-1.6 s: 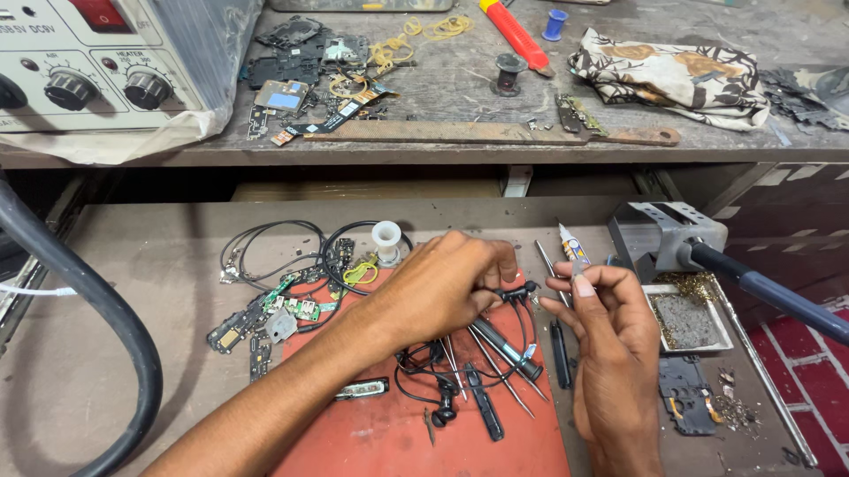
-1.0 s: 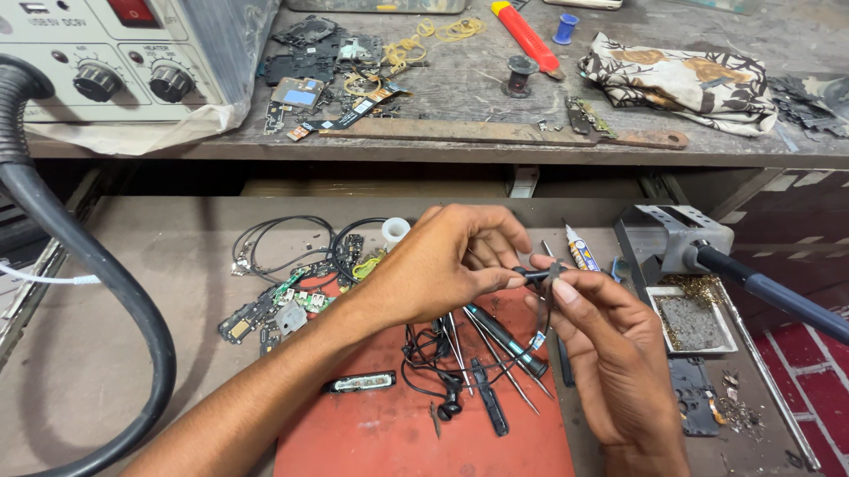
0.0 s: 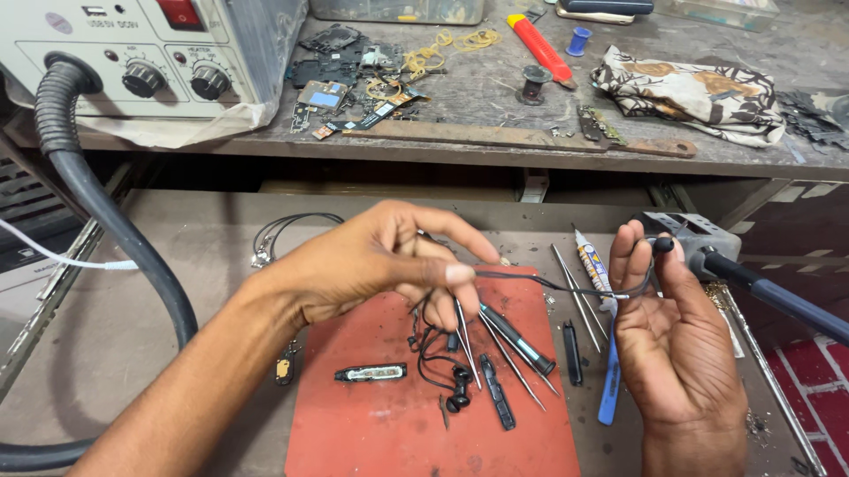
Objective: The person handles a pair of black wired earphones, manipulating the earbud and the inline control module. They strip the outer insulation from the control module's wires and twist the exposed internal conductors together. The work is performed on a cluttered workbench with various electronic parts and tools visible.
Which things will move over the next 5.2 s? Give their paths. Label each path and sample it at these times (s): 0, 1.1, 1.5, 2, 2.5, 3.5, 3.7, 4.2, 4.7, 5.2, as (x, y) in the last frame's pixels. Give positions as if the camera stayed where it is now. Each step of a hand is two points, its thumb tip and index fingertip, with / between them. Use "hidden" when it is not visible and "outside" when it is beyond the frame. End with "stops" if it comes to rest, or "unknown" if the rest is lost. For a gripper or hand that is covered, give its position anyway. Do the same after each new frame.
black wired earbud pair with tag: (659, 245) (629, 247) (606, 250) (582, 253) (534, 263) (465, 269) (460, 271) (457, 269) (458, 264) (450, 288)
small razor blade piece: (673, 242) (664, 233) (642, 231) (615, 239) (565, 244) (515, 260) (509, 264) (495, 273) (484, 273) (474, 272)
left hand: (458, 275)/(483, 264) (392, 300)/(431, 271) (361, 307)/(407, 280) (363, 299)/(398, 277) (449, 334)/(452, 247) (457, 280)/(464, 262) (459, 280)/(467, 264) (447, 276)/(457, 261) (439, 270)/(461, 257) (445, 302)/(451, 282)
right hand: (672, 253)/(662, 242) (663, 245)/(653, 233) (641, 249)/(630, 242) (619, 254)/(606, 244) (570, 266)/(557, 250) (527, 276)/(512, 270) (522, 279)/(507, 272) (510, 289)/(496, 280) (493, 288)/(485, 281) (486, 284)/(479, 277)

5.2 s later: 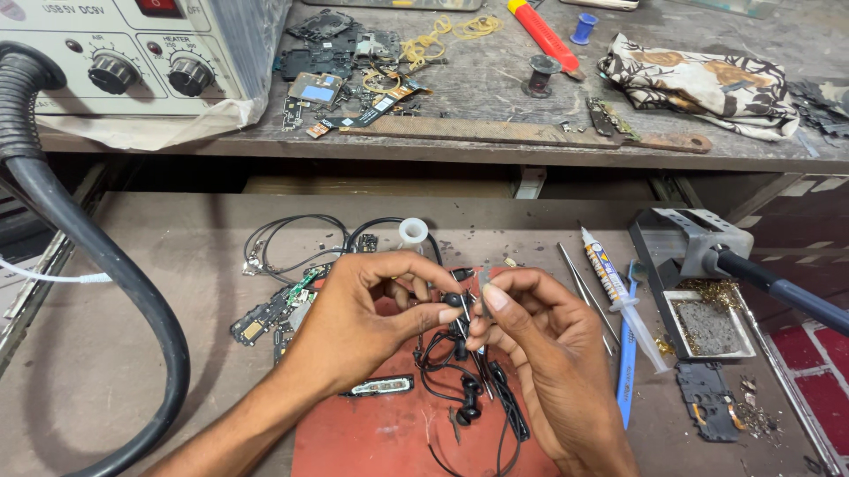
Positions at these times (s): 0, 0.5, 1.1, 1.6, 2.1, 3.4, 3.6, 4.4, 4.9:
black wired earbud pair with tag: (456, 301) (421, 297) (419, 297) (426, 300) (412, 294) (414, 294) (409, 291) (412, 308) (407, 315)
small razor blade piece: (483, 284) (487, 288) (457, 326) (470, 305) (436, 300) (424, 304) (431, 310) (425, 316) (415, 330)
left hand: (452, 316)/(457, 294) (415, 318)/(420, 279) (402, 317)/(402, 269) (400, 317)/(410, 287) (393, 310)/(403, 277) (393, 312)/(403, 284) (390, 314)/(396, 286) (399, 332)/(398, 303) (389, 344)/(389, 311)
right hand: (497, 297)/(487, 288) (501, 308)/(494, 300) (473, 345)/(471, 332) (482, 319)/(485, 311) (447, 317)/(447, 315) (439, 321)/(436, 279) (444, 327)/(437, 292) (439, 336)/(435, 306) (431, 343)/(435, 322)

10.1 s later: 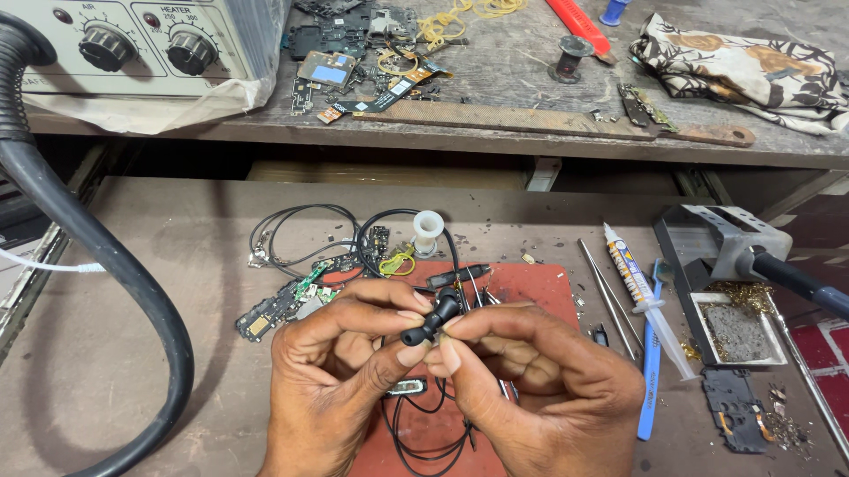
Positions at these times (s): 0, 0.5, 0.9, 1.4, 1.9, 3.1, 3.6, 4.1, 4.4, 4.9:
small razor blade piece: (439, 337) (441, 338) (442, 338) (443, 337) (441, 331) (439, 339) (440, 345) (435, 355) stops
left hand: (417, 349)/(410, 326) (415, 351)/(412, 325) (416, 352)/(413, 326) (417, 352)/(413, 329) (415, 347)/(412, 319) (412, 354)/(408, 331) (413, 357)/(409, 329) (406, 363)/(395, 336) (406, 362)/(395, 332) (405, 357)/(391, 327)
right hand: (452, 354)/(454, 328) (455, 354)/(458, 327) (455, 354)/(459, 327) (458, 354)/(462, 324) (457, 346)/(461, 320) (450, 349)/(462, 328) (461, 356)/(465, 334) (454, 368)/(458, 345) stops

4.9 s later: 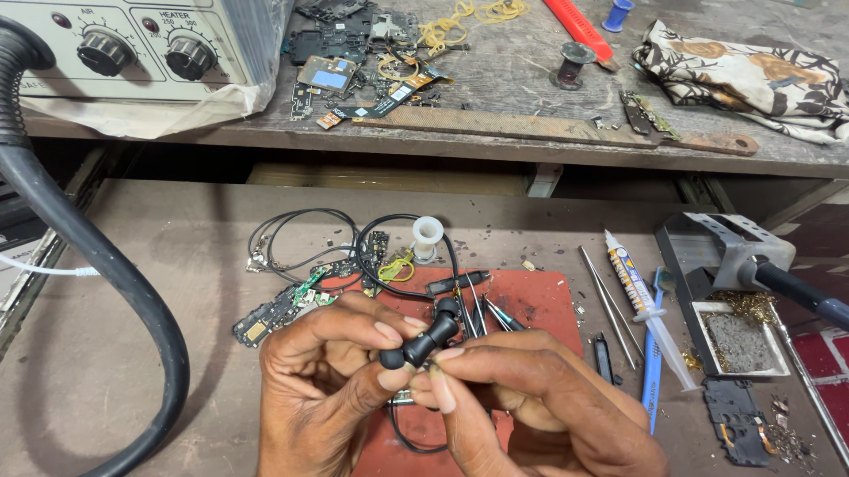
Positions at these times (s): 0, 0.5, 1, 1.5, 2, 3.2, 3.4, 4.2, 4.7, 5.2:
black wired earbud pair with tag: (423, 343) (417, 329) (415, 320) (416, 321) (419, 321) (418, 326) (420, 328) (423, 315) (429, 316) (439, 304)
small razor blade piece: (431, 363) (425, 345) (421, 337) (423, 337) (429, 335) (428, 337) (433, 340) (492, 303) (502, 291) (488, 305)
left hand: (403, 370)/(389, 339) (401, 356)/(388, 327) (399, 346)/(383, 318) (401, 349)/(389, 319) (405, 349)/(395, 319) (399, 355)/(392, 322) (397, 359)/(386, 325) (389, 331)/(396, 297) (392, 325)/(407, 303) (405, 309)/(423, 296)
right hand: (449, 379)/(455, 354) (442, 362)/(451, 333) (437, 357)/(445, 330) (440, 350)/(449, 325) (443, 350)/(451, 322) (443, 350)/(448, 327) (448, 351)/(455, 329) (525, 321)/(512, 296) (521, 303)/(503, 280) (508, 315)/(497, 291)

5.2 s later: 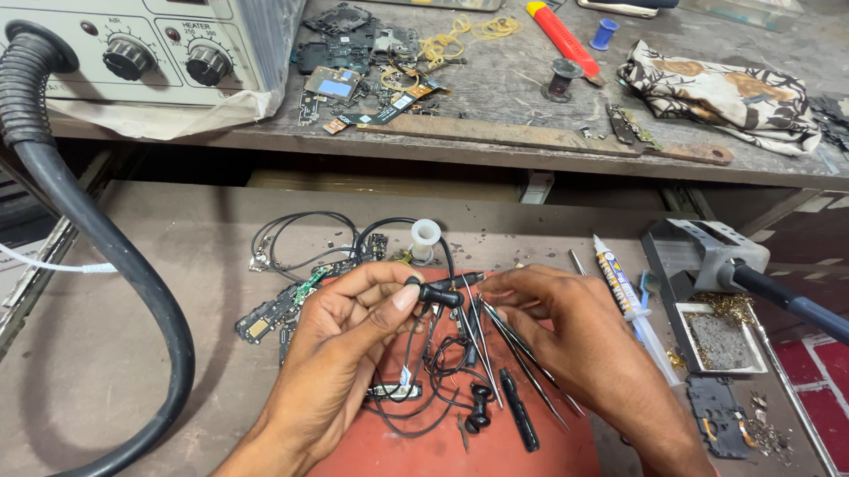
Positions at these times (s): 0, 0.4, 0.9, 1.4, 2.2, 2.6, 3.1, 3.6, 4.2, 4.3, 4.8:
black wired earbud pair with tag: (435, 294) (449, 297) (463, 313) (456, 327) (447, 339) (449, 330) (455, 299) (464, 298) (514, 271) (528, 266) (502, 300)
small razor blade piece: (480, 299) hidden hidden hidden hidden hidden hidden (502, 317) hidden hidden hidden
left hand: (403, 299)/(419, 288) (425, 297)/(442, 290) (434, 317)/(448, 290) (432, 332)/(439, 308) (436, 349)/(439, 322) (435, 335)/(440, 311) (421, 299)/(437, 279) (440, 274)/(454, 288) (494, 270)/(500, 261) (495, 303)/(498, 289) (457, 302)/(472, 295)
right hand: (499, 308)/(489, 286) (466, 321)/(447, 306) (457, 333)/(459, 301) (453, 342)/(461, 317) (453, 349)/(472, 320) (460, 338)/(476, 313) (450, 321)/(455, 281) (541, 266)/(550, 227) (512, 303)/(505, 246) (533, 299)/(526, 250) (532, 322)/(518, 279)

